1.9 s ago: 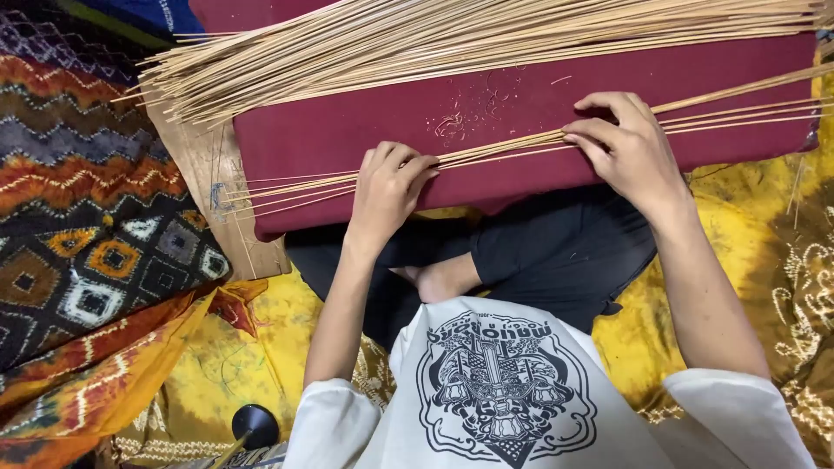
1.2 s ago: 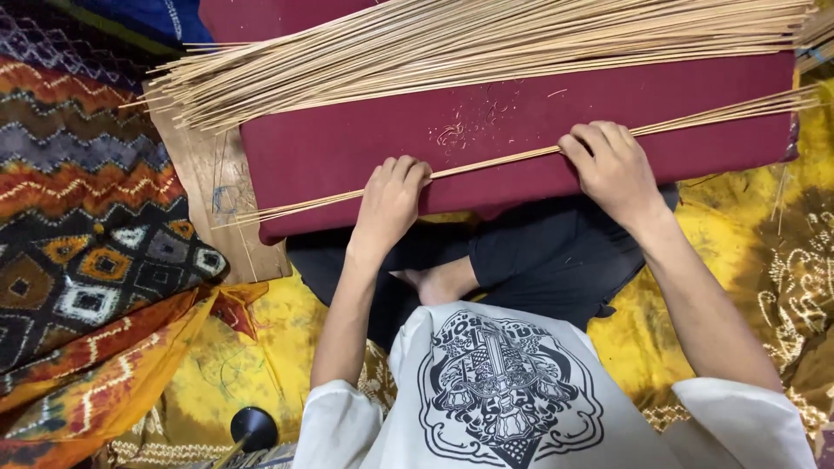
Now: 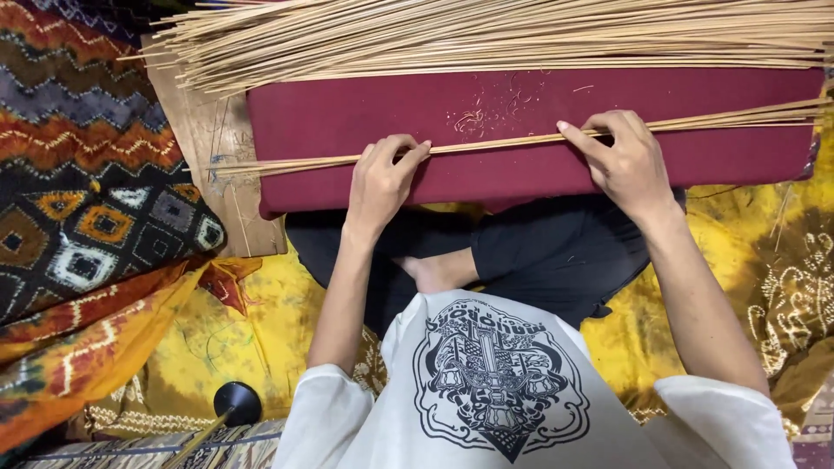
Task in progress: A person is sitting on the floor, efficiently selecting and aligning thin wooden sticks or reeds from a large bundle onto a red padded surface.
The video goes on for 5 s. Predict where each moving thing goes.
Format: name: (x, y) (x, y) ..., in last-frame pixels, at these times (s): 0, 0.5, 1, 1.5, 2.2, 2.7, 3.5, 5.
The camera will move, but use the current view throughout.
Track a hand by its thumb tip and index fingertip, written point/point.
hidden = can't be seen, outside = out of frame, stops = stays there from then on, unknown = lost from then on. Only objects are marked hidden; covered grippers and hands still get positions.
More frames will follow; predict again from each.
single thin wooden stick: hidden hidden hidden (478, 56) (402, 137) (294, 176) (230, 196) (289, 164)
left hand: (419, 156)/(426, 142) (451, 140)/(447, 119) (440, 69)/(459, 29) (471, 62)/(473, 36) (469, 115)/(484, 102) (451, 126)/(465, 117) (457, 127)/(464, 124) (485, 125)/(490, 119)
right hand: (582, 142)/(559, 124) (583, 98)/(582, 72) (588, 33)/(588, 32) (587, 45)/(584, 39) (533, 102)/(521, 100) (533, 109)/(529, 101) (588, 86)/(581, 81) (542, 119)/(537, 116)

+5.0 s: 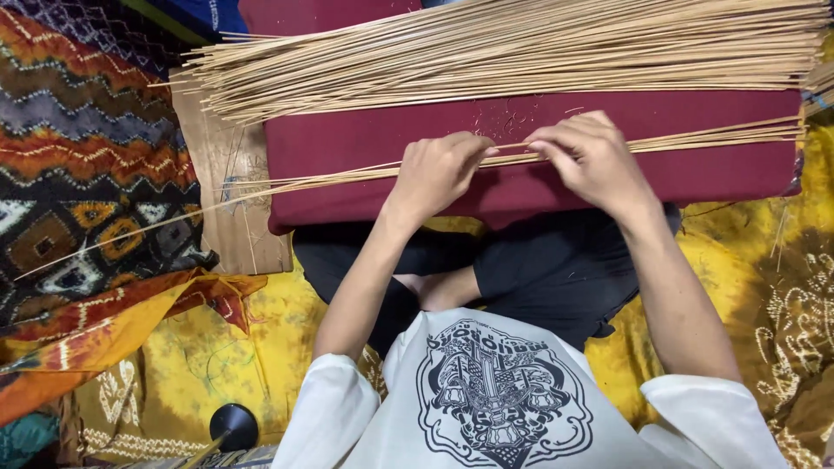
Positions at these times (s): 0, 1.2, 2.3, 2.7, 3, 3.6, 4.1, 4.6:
single thin wooden stick: (300, 185) (455, 150) (525, 136) (521, 134) (553, 134) (585, 126) stops
left hand: (485, 152)/(490, 147) (471, 150)/(481, 148) (453, 148)/(459, 144) (455, 148)/(463, 144) (456, 153)/(472, 150) (450, 151)/(470, 144) (453, 152)/(463, 138) (446, 144)/(448, 137)
right hand: (538, 147)/(533, 144) (521, 147)/(517, 143) (528, 142)/(521, 138) (515, 144)/(510, 137) (502, 152)/(498, 144) (513, 141)/(505, 134) (503, 139)/(503, 134) (508, 134)/(506, 132)

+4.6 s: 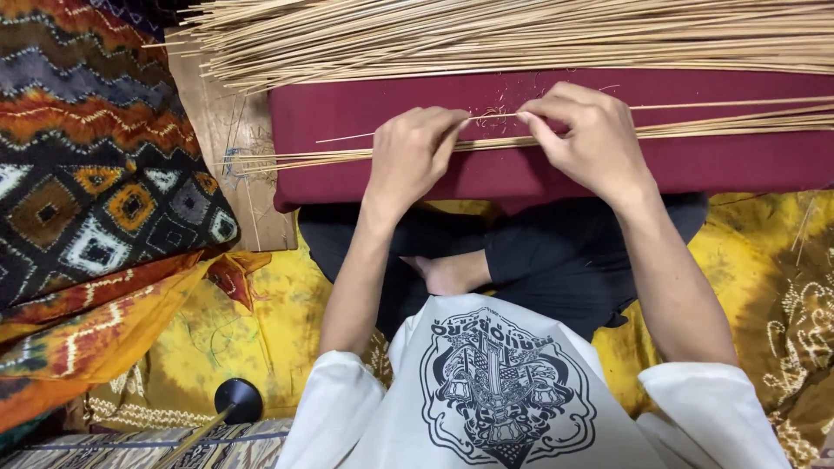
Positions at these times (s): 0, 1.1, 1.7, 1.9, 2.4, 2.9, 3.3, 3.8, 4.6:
single thin wooden stick: (619, 107) (621, 105) (692, 92) (701, 94) (718, 91) (761, 81) (743, 89) (679, 103) (548, 98)
left hand: (460, 124)/(463, 116) (455, 124)/(467, 109) (456, 123)/(470, 113) (470, 127)/(483, 118) (459, 126)/(472, 120) (416, 119)/(425, 104) (441, 109)/(422, 78) (461, 109)/(468, 96) (418, 93)/(426, 80)
right hand: (528, 115)/(526, 112) (539, 108)/(533, 104) (524, 115)/(518, 108) (511, 124)/(506, 117) (515, 117)/(509, 107) (548, 96)/(549, 88) (507, 111)/(499, 105) (498, 117)/(491, 110) (521, 109)/(512, 102)

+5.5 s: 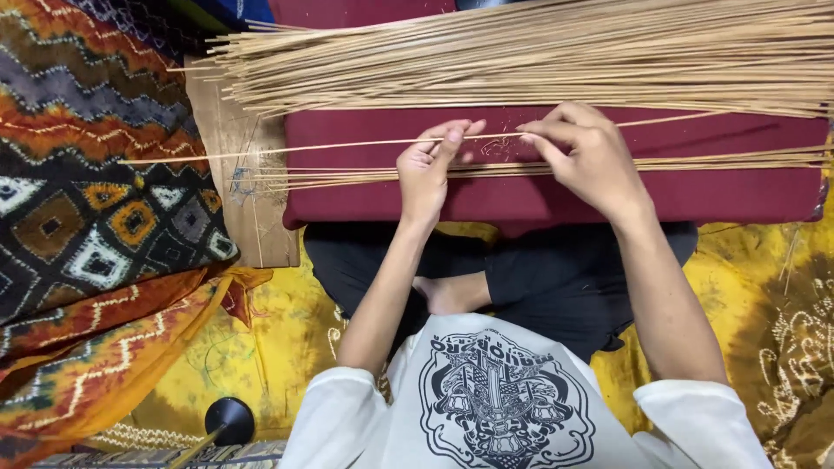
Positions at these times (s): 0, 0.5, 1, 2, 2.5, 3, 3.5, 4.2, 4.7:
single thin wooden stick: (430, 139) (449, 142) (442, 146) (417, 136) (429, 138) (341, 146) (282, 168) (229, 206) (228, 205)
left hand: (459, 130)/(467, 122) (448, 135)/(454, 125) (447, 138)/(452, 127) (439, 127)/(445, 116) (465, 133)/(467, 122) (464, 138)/(470, 124) (493, 153)/(499, 142) (495, 159)/(493, 145) (501, 152)/(500, 139)
right hand: (529, 143)/(521, 135) (530, 147)/(517, 138) (528, 147)/(515, 139) (534, 138)/(523, 133) (518, 145)/(511, 139) (545, 138)/(542, 135) (553, 153)/(549, 151) (546, 155)/(543, 151) (546, 157)/(544, 135)

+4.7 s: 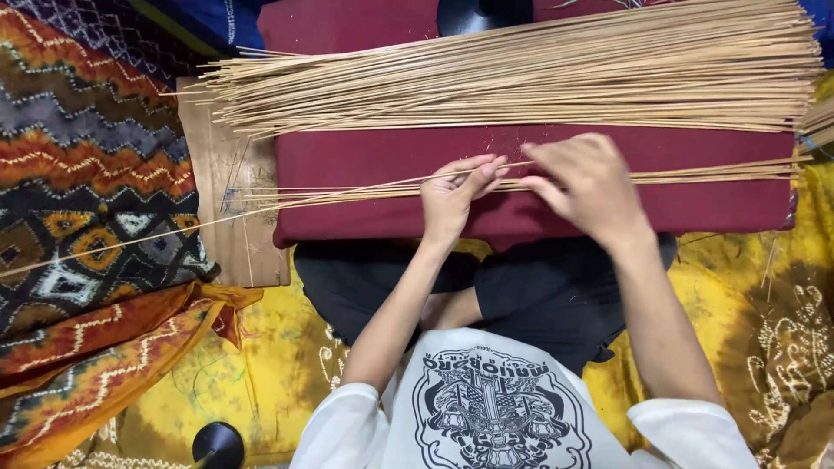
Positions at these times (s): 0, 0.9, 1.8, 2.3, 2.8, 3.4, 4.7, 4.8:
single thin wooden stick: (219, 221) (350, 170) (452, 186) (528, 174) (556, 172) (556, 164) stops
left hand: (489, 167)/(488, 155) (460, 175)/(460, 162) (473, 178)/(478, 175) (470, 178)/(470, 175) (472, 176)/(476, 172) (463, 172)/(467, 170) (456, 173)/(466, 169) (444, 167)/(455, 162)
right hand: (532, 173)/(530, 151) (560, 182)/(555, 175) (510, 181)/(506, 176) (515, 181)/(511, 177) (511, 180)/(508, 174) (518, 175)/(514, 169) (513, 177)/(505, 173) (523, 171)/(514, 168)

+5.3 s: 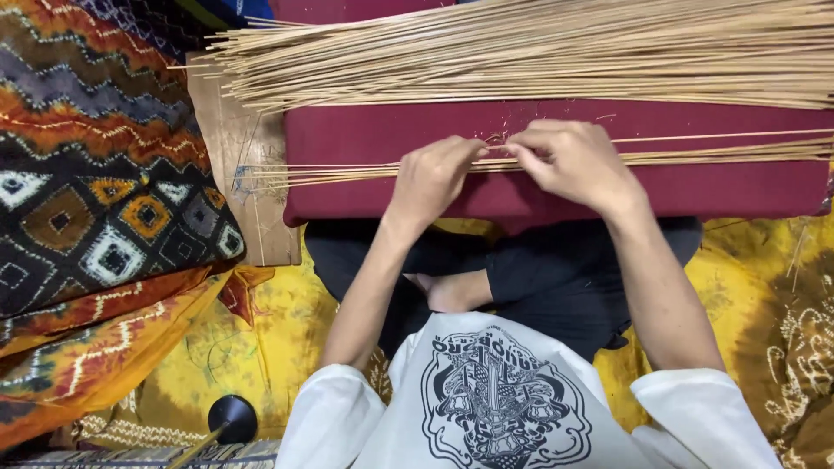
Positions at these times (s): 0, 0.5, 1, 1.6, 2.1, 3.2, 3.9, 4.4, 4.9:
single thin wooden stick: (580, 142) (583, 147) (588, 141) (598, 135) (602, 135) (617, 135) (624, 147) (626, 146) (632, 139)
left hand: (469, 146)/(481, 144) (480, 149)/(487, 144) (475, 150)/(487, 145) (441, 154)/(447, 151) (452, 152)/(458, 150) (452, 154)/(465, 148) (470, 158)/(476, 156) (470, 154)/(477, 153) (483, 156)/(493, 153)
right hand: (520, 150)/(515, 147) (515, 153)/(510, 152) (516, 156)/(513, 154) (542, 146)/(532, 143) (535, 147)/(528, 145) (532, 148)/(526, 145) (530, 161)/(521, 159) (535, 156)/(524, 154) (520, 156)/(508, 153)

